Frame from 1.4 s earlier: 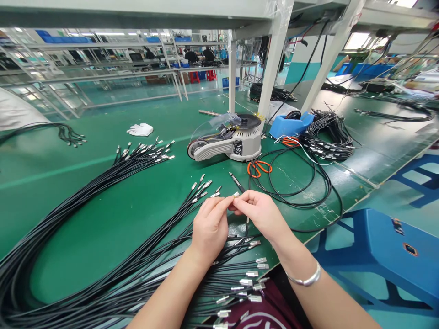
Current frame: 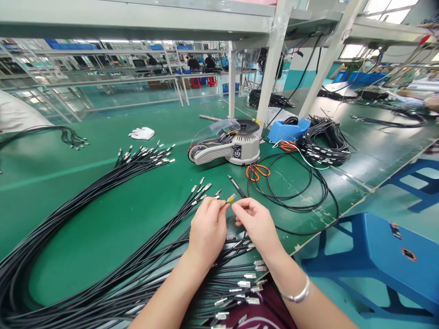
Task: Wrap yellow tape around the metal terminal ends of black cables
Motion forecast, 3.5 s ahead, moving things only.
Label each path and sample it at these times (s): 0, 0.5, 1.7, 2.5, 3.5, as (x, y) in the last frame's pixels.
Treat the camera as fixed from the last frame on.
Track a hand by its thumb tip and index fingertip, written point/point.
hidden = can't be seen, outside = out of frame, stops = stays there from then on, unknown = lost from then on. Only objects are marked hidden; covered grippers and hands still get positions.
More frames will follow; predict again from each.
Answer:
black cable with metal terminal: (226, 203) (228, 204) (228, 211) (243, 215) (241, 217)
piece of yellow tape: (229, 200) (230, 202) (231, 209) hidden (244, 215)
left hand: (225, 206)/(227, 209) (229, 205)/(228, 211) (232, 212)/(227, 221) (242, 215)/(245, 220) (240, 218)/(240, 230)
right hand: (232, 204)/(234, 208) (234, 204)/(233, 208) (236, 208)/(232, 207) (247, 216)/(247, 217) (249, 215)/(249, 219)

